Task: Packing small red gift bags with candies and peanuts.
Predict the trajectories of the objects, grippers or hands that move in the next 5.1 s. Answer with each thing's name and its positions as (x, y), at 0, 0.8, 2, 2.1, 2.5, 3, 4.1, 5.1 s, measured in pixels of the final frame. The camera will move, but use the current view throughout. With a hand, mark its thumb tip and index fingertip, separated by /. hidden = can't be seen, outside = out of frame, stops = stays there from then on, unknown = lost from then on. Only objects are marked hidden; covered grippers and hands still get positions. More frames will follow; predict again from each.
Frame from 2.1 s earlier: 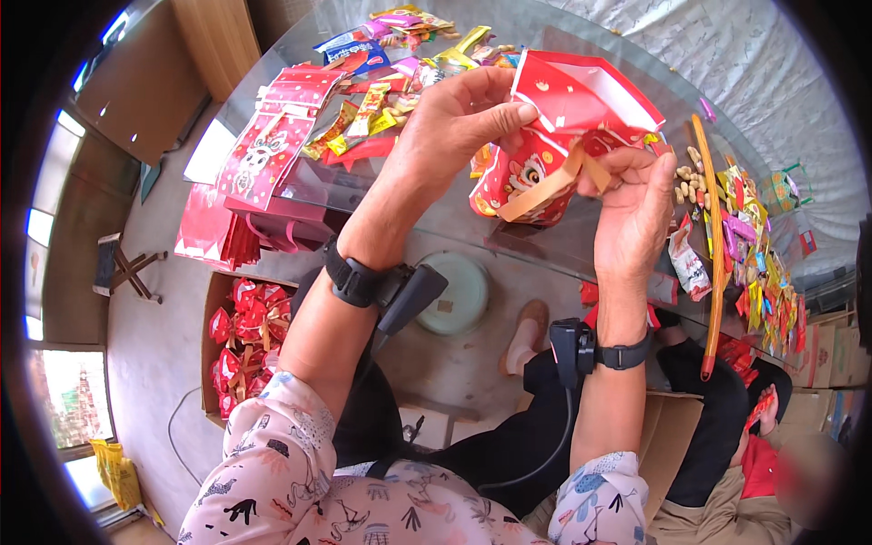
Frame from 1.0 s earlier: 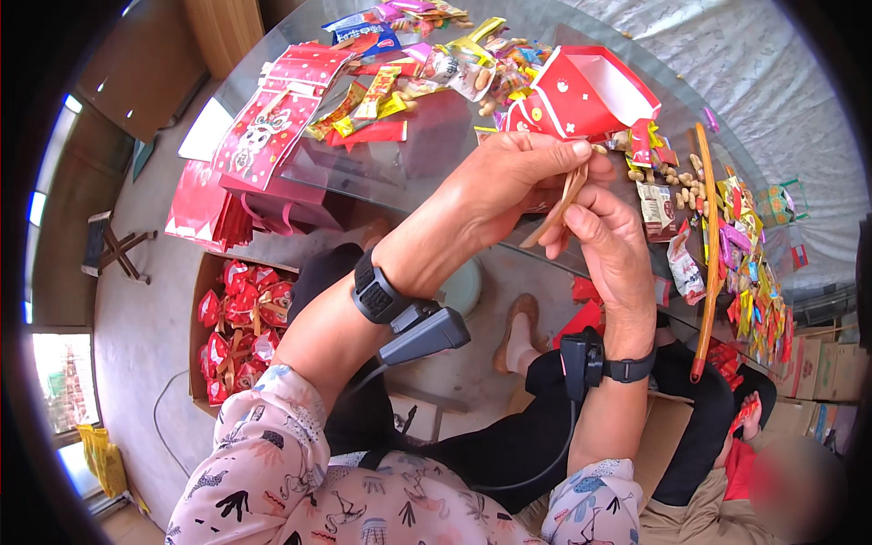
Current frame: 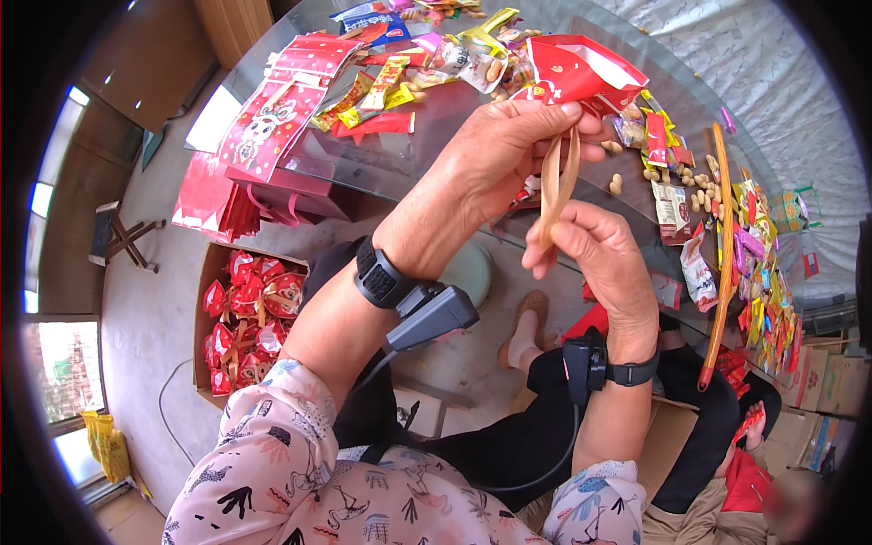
red gift bag with gold ribbon: (567, 106) (561, 106) (569, 118) (568, 119) (560, 118) (566, 121) (544, 141) (537, 123)
left hand: (567, 104)/(591, 124) (567, 105)/(587, 126) (570, 122)/(588, 134) (570, 125)/(587, 136) (565, 121)/(578, 130) (559, 140)/(576, 160) (561, 177)/(555, 199) (555, 147)/(562, 159)
right hand: (560, 224)/(535, 241) (567, 186)/(560, 191) (508, 219)/(502, 245) (502, 229)/(502, 254) (470, 273)/(476, 285) (625, 164)/(616, 155) (585, 151)/(591, 147) (560, 166)/(542, 156)

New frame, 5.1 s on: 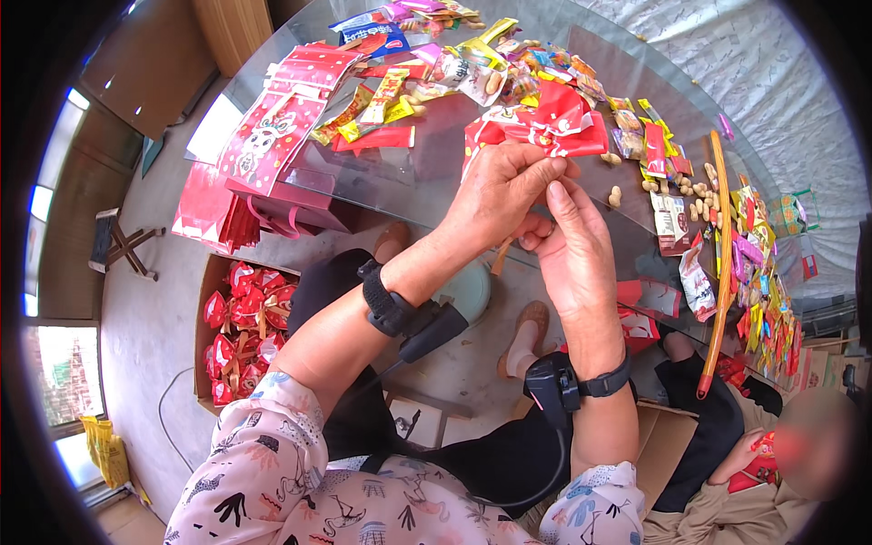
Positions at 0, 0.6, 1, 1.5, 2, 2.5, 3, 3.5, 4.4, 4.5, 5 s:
red gift bag with gold ribbon: (537, 139) (543, 136) (542, 136) (550, 125) (539, 135) (540, 132) (539, 127) (532, 131) (543, 129) stops
left hand: (555, 163)/(561, 174) (549, 154)/(575, 180) (551, 150)/(569, 168) (550, 139)/(567, 158) (550, 126)/(558, 130) (540, 117)/(548, 115) (527, 113)/(522, 103) (526, 107)/(534, 96) (541, 129)/(562, 121) (548, 135)/(564, 112) (537, 118)/(538, 114)
right hand: (560, 183)/(542, 171) (537, 194)/(527, 206) (521, 199)/(521, 207) (546, 191)/(539, 179) (560, 179)/(555, 166) (582, 154)/(585, 147) (595, 132)/(588, 122) (574, 125)/(567, 104) (551, 131)/(556, 109) (559, 129)/(559, 111) (567, 127)/(568, 120)

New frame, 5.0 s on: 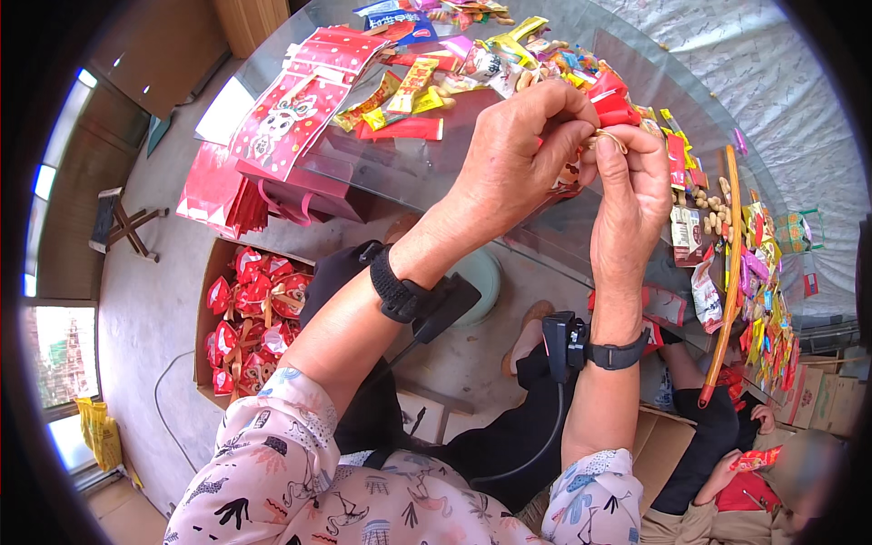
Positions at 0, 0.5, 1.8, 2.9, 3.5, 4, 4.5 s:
red gift bag with gold ribbon: (583, 136) (589, 136) (599, 138) (604, 146) (590, 149) (585, 154) (586, 161)
left hand: (577, 123)/(579, 119) (570, 123)/(576, 121) (578, 151)/(599, 141) (598, 154)/(598, 142) (599, 132)/(593, 134) (571, 104)/(566, 109) (564, 100)/(557, 97)
right hand: (607, 136)/(607, 129) (617, 137)/(619, 135) (600, 153)/(619, 152) (620, 151)/(632, 157) (603, 153)/(618, 156) (608, 162)/(622, 168) (605, 181)/(620, 186)

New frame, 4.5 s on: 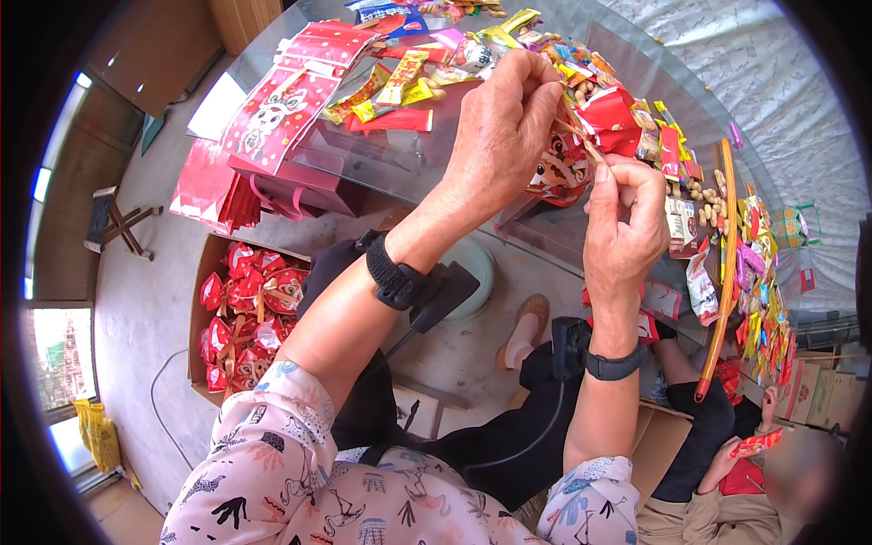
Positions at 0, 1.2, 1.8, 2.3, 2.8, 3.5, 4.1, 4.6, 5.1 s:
red gift bag with gold ribbon: (576, 150) (574, 155) (581, 148) (585, 152) (587, 159) (591, 163) (586, 161) stops
left hand: (554, 88)/(547, 86) (553, 104)/(550, 93) (549, 145)/(544, 127) (557, 174)/(549, 165) (605, 128)/(597, 156) (607, 128)/(605, 147) (594, 133)/(583, 137) (594, 114)/(581, 104) (599, 113)/(588, 121)
right hand: (597, 170)/(611, 175) (608, 170)/(607, 169) (634, 156)/(640, 157) (613, 139)/(625, 138) (600, 149)/(611, 146) (595, 168)/(607, 165) (620, 146)/(631, 140) (607, 150)/(617, 141) (597, 156)/(609, 156)

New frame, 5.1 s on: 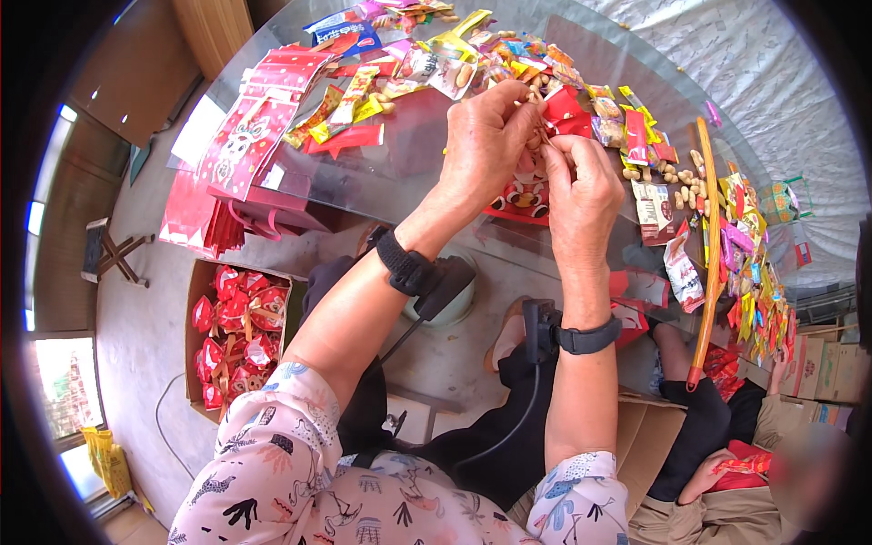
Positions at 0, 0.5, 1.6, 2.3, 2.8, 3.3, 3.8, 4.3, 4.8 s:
red gift bag with gold ribbon: (534, 161) (526, 165) (473, 226) (421, 336) (410, 368) (412, 374) (421, 359) stops
left hand: (543, 104)/(534, 114) (525, 94)/(522, 115) (466, 185)/(440, 159) (399, 331)/(396, 317) (392, 368)/(388, 359) (394, 358)/(384, 348) (409, 351)/(398, 341) (417, 354)/(406, 345) (414, 345)/(411, 329)
right hand: (547, 149)/(559, 147) (544, 153)/(554, 159) (512, 223)/(517, 214) (450, 368)/(450, 349) (423, 355)/(420, 356) (426, 358)/(436, 356) (437, 344)/(452, 338) (428, 359)/(439, 329) (452, 350)/(448, 342)

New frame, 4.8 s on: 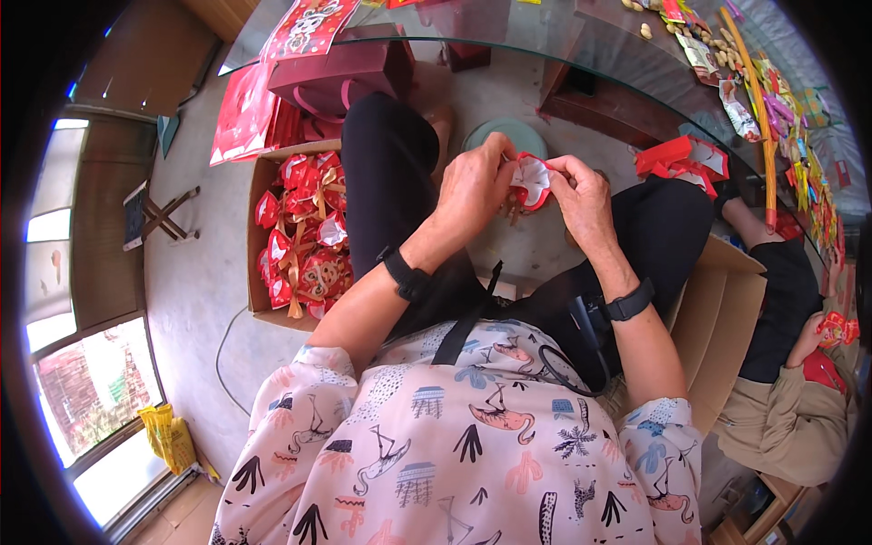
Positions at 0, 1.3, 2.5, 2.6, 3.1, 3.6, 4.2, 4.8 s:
red gift bag with gold ribbon: (526, 184) (524, 180) (249, 228) (263, 247) (295, 218) (328, 190) (340, 180) hidden
left hand: (513, 167)/(508, 153) (508, 162)/(521, 142) (203, 226)/(194, 201) (220, 242)/(212, 220) (264, 217)/(262, 202) (308, 197)/(305, 184) (347, 195)/(339, 192) (280, 171)/(271, 148)
right hand: (550, 174)/(545, 169) (546, 171)/(544, 164) (562, 165)/(554, 157) (558, 167)/(550, 160) (551, 174)/(543, 168) (548, 179)/(542, 174) (543, 182)/(535, 177) (587, 124)/(582, 123)

